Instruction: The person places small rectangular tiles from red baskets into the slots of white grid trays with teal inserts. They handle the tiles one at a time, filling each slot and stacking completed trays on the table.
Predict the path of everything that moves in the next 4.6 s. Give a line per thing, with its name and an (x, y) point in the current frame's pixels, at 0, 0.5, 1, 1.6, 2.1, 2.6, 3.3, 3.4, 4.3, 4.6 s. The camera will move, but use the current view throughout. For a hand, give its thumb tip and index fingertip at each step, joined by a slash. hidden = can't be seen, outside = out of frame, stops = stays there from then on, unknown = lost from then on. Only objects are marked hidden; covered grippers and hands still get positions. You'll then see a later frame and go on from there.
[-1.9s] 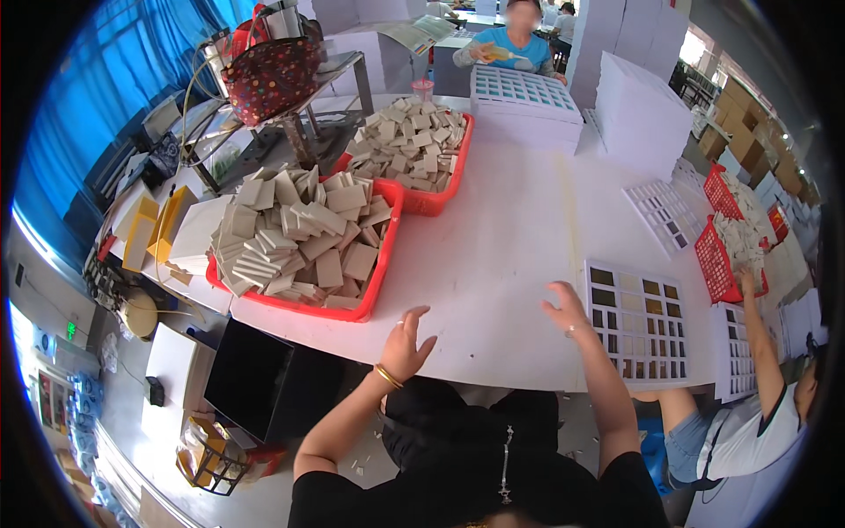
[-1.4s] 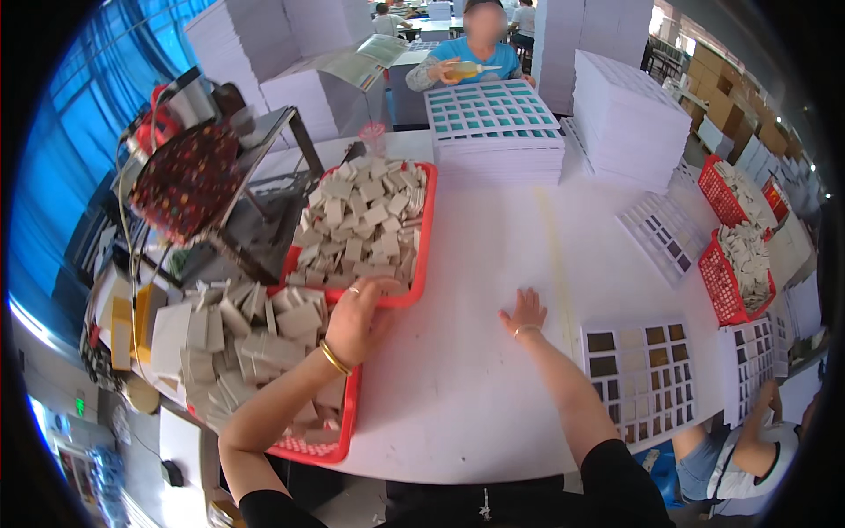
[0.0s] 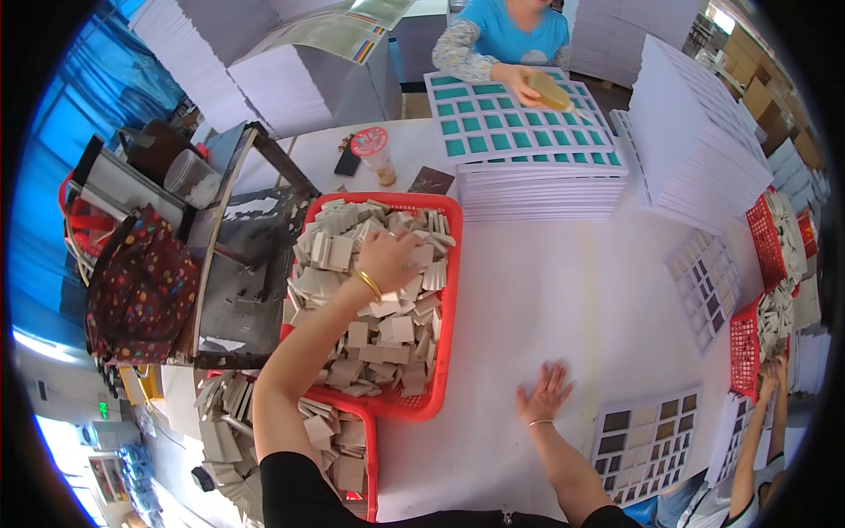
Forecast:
left hand: (415, 267)/(416, 246) (391, 380)/(402, 365) (442, 276)/(443, 246) (398, 379)/(403, 352) (281, 317)/(275, 309) (326, 346)/(328, 335) (368, 377)/(376, 356) (345, 331)/(346, 312) (351, 318)/(333, 278) (363, 351)/(356, 315)
right hand: (520, 390)/(547, 364) (519, 388)/(546, 363) (488, 316)/(505, 281) (472, 295)/(480, 274) (473, 330)/(481, 291) (500, 328)/(511, 295) (443, 325)/(452, 300) (444, 317)/(460, 290) (357, 301)/(355, 274) (379, 343)/(379, 321)

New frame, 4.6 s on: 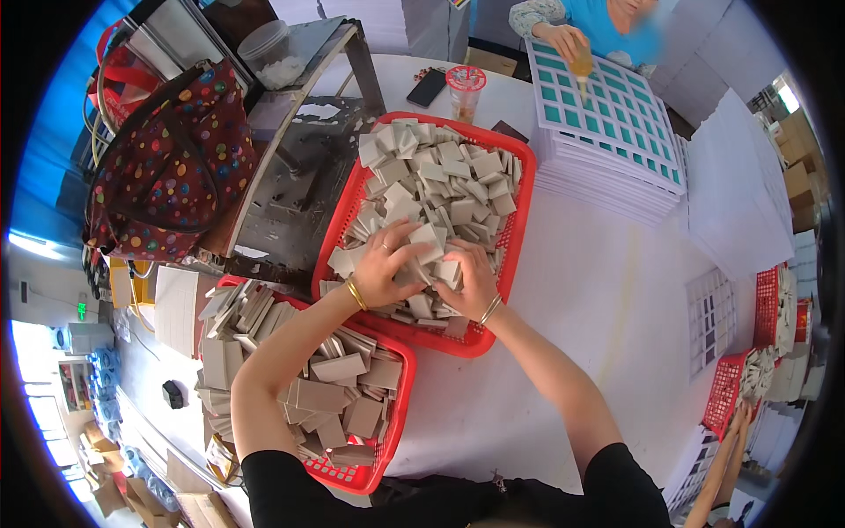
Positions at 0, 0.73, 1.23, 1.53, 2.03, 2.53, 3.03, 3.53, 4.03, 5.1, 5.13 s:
white grid tray with teal inserts: (605, 114) (605, 114) (605, 114) (605, 114) (605, 114) (605, 114) (605, 114) (605, 114) (586, 291) (559, 326) (554, 333)
left hand: (418, 285)/(428, 245) (384, 244)/(377, 219) (406, 137)/(396, 122) (416, 177)/(417, 154) (424, 244)/(436, 217) (383, 229)/(379, 199) (341, 255)/(332, 246) (356, 254)/(333, 238) (488, 452)/(484, 414) (459, 363)/(449, 347) (450, 370)/(441, 354)
right hand: (438, 280)/(448, 257) (457, 327)/(456, 300) (484, 192)/(507, 158) (472, 187)/(480, 163) (463, 244)/(460, 239) (499, 225)/(499, 207) (482, 232)/(488, 216) (471, 279)/(494, 246) (617, 379)/(633, 380) (602, 413)/(612, 405) (599, 416)/(610, 408)

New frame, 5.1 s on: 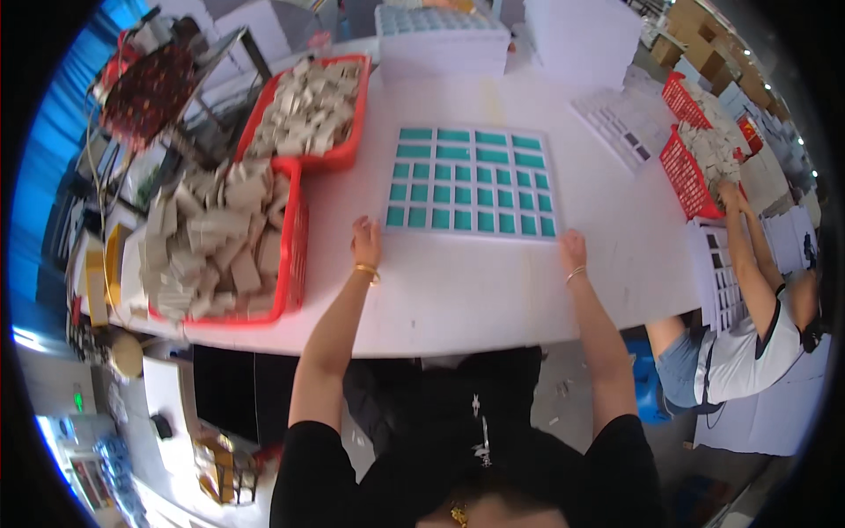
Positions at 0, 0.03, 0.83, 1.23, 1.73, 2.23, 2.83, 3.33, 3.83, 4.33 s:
white grid tray with teal inserts: (471, 182) (469, 192) (465, 258) (463, 254) (458, 263) stops
large beige tile: hidden hidden hidden hidden hidden hidden (196, 257) (137, 214) (444, 255) (450, 229)
large beige tile: hidden hidden hidden hidden hidden hidden (197, 261) (137, 218) (445, 265) (455, 241)
left hand: (378, 223)/(367, 218) (371, 231)/(361, 225) (364, 281)/(353, 269) (371, 285)/(356, 272) (367, 288)/(355, 284) (356, 288)/(353, 289) (203, 271)/(192, 246) (130, 232)/(125, 223) (419, 273)/(424, 267) (425, 230)/(427, 234)
right hand: (560, 236)/(571, 231) (560, 241)/(570, 235) (558, 287)/(565, 275) (557, 285)/(564, 273) (566, 281)/(568, 274) (576, 277)/(581, 268) (567, 298)/(571, 288) (576, 297)/(581, 287) (455, 274)/(460, 237) (470, 249)/(473, 228)

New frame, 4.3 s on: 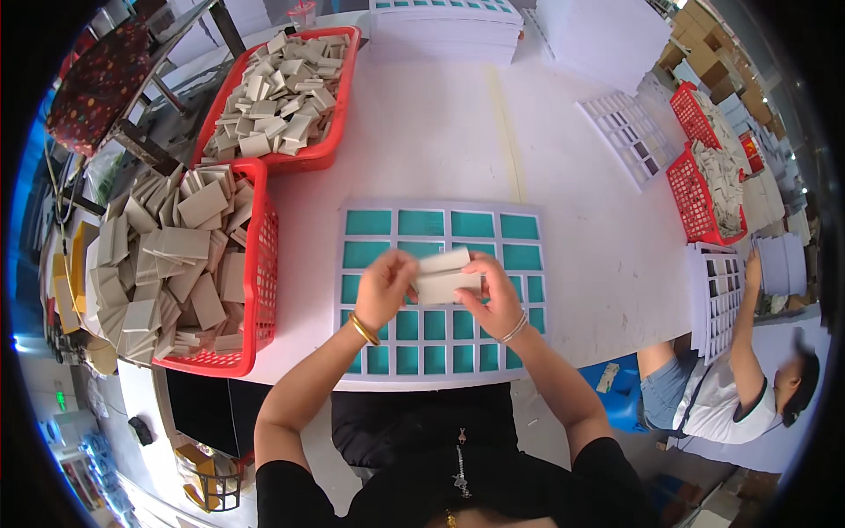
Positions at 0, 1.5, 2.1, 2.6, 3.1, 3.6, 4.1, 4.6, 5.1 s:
large beige tile: (449, 288) (416, 228) (428, 229) stops
small beige tile: hidden hidden hidden hidden (315, 102) (423, 273) (423, 297) stops
small beige tile: hidden hidden hidden hidden (316, 100) (380, 247) (372, 301) (418, 301) (450, 296)
small beige tile: hidden hidden hidden hidden (313, 103) (371, 248) (378, 304) (413, 310) (397, 309)
small beige tile: hidden hidden hidden hidden (320, 97) (394, 267) (372, 332) (413, 327) (406, 334)
small beige tile: hidden hidden hidden hidden (314, 102) (385, 266) (383, 333) (418, 328) (405, 335)
left hand: (410, 261)/(412, 264) (357, 296)/(338, 270) (328, 156)/(321, 115) (285, 145)/(298, 122) (305, 105)/(305, 97) (370, 245)/(377, 236) (369, 297)/(372, 289) (399, 299)/(408, 285) (394, 301)/(387, 294)
right hand: (463, 286)/(469, 263) (437, 229)/(431, 221) (429, 247)/(427, 229) (427, 252)/(423, 232) (429, 240)/(426, 220) (430, 272)/(428, 252) (426, 283)/(419, 272) (430, 300)/(431, 285) (456, 290)/(458, 280)

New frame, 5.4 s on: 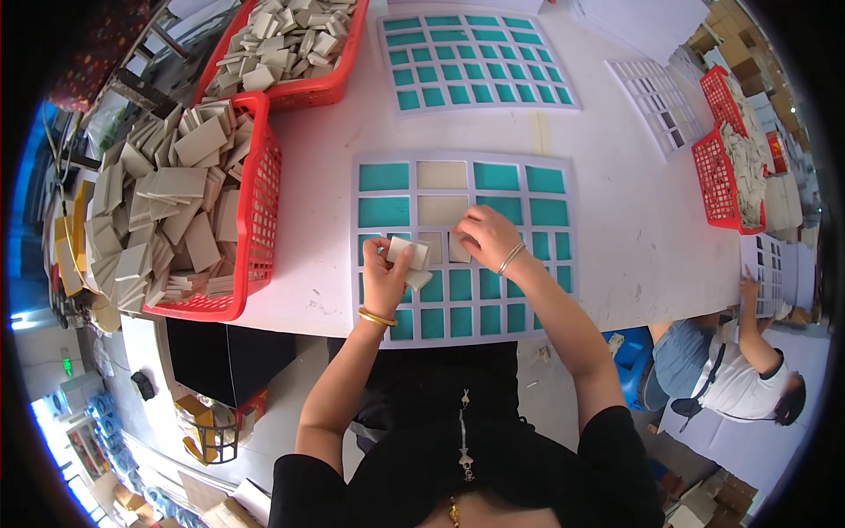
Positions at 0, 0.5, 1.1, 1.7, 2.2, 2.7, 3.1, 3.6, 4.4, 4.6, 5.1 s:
white grid tray with teal inserts: (463, 247) (463, 247) (463, 247) (463, 247) (463, 247) (463, 247) (463, 247) (480, 247) (653, 230) stops
white grid tray with teal inserts: (474, 61) (474, 61) (474, 61) (474, 61) (474, 61) (474, 61) (474, 61) (474, 61) (474, 61) (475, 65) (484, 159)
small beige tile: (459, 247) (466, 248) (477, 250) stops
small beige tile: (408, 253) (428, 265) (445, 280) (482, 244) (489, 245) (461, 283) (458, 285) (657, 255) stops
small beige tile: (417, 277) (428, 290) (418, 276) (419, 274) (424, 285) (424, 282) (645, 249) stops
small beige tile: (415, 281) (428, 294) (411, 280) hidden hidden hidden hidden hidden (387, 167) (373, 159) (350, 272)
left hand: (407, 247)/(392, 245) (424, 260)/(414, 254) (431, 268)/(418, 266) (414, 271)/(406, 266) (432, 272)/(425, 270) (408, 302)/(411, 297) (400, 289)/(405, 271) (371, 293)/(368, 276) (383, 145)/(359, 129) (373, 142)/(355, 123) (352, 250)/(351, 230)
right hand: (467, 238)/(460, 233) (440, 267)/(426, 238) (458, 292)/(445, 264) (494, 249)/(491, 242) (500, 253)/(497, 243) (467, 279)/(466, 270) (468, 285)/(469, 287) (573, 260)/(597, 242) (608, 161)/(628, 145) (557, 118)/(577, 106) (574, 247)/(587, 229)

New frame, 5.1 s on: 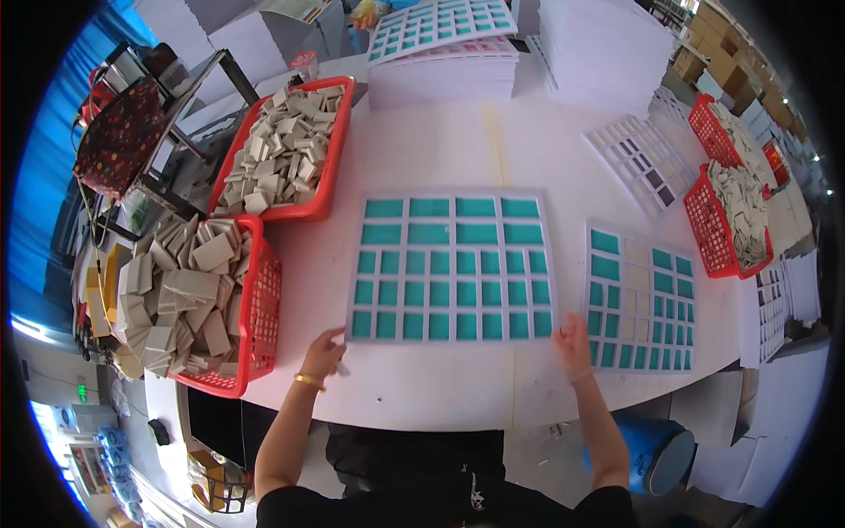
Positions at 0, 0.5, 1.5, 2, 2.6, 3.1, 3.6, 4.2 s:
white grid tray with teal inserts: (453, 267) (419, 333) stops
small beige tile: (341, 367) (368, 405) (401, 328) (400, 329) (390, 334) stops
bunch of large beige tiles: hidden (192, 285) (192, 285) (199, 283) (187, 275) (263, 403) (293, 404) (312, 410)
large beige tile: hidden hidden hidden hidden hidden (253, 391) (284, 397) (305, 407)
left hand: (343, 348)/(344, 330) (362, 411)/(358, 390) (339, 408)/(317, 383) (194, 293)/(202, 267) (187, 280)/(184, 266) (257, 409)/(264, 416) (182, 404)/(173, 403) (292, 403)/(295, 399)
right hand: (552, 336)/(566, 317) (450, 407)/(453, 384) (406, 331)/(402, 327) (407, 332)/(402, 329) (384, 337)/(374, 321) (267, 410)/(269, 398) (299, 402)/(298, 402) (325, 418)/(322, 396)

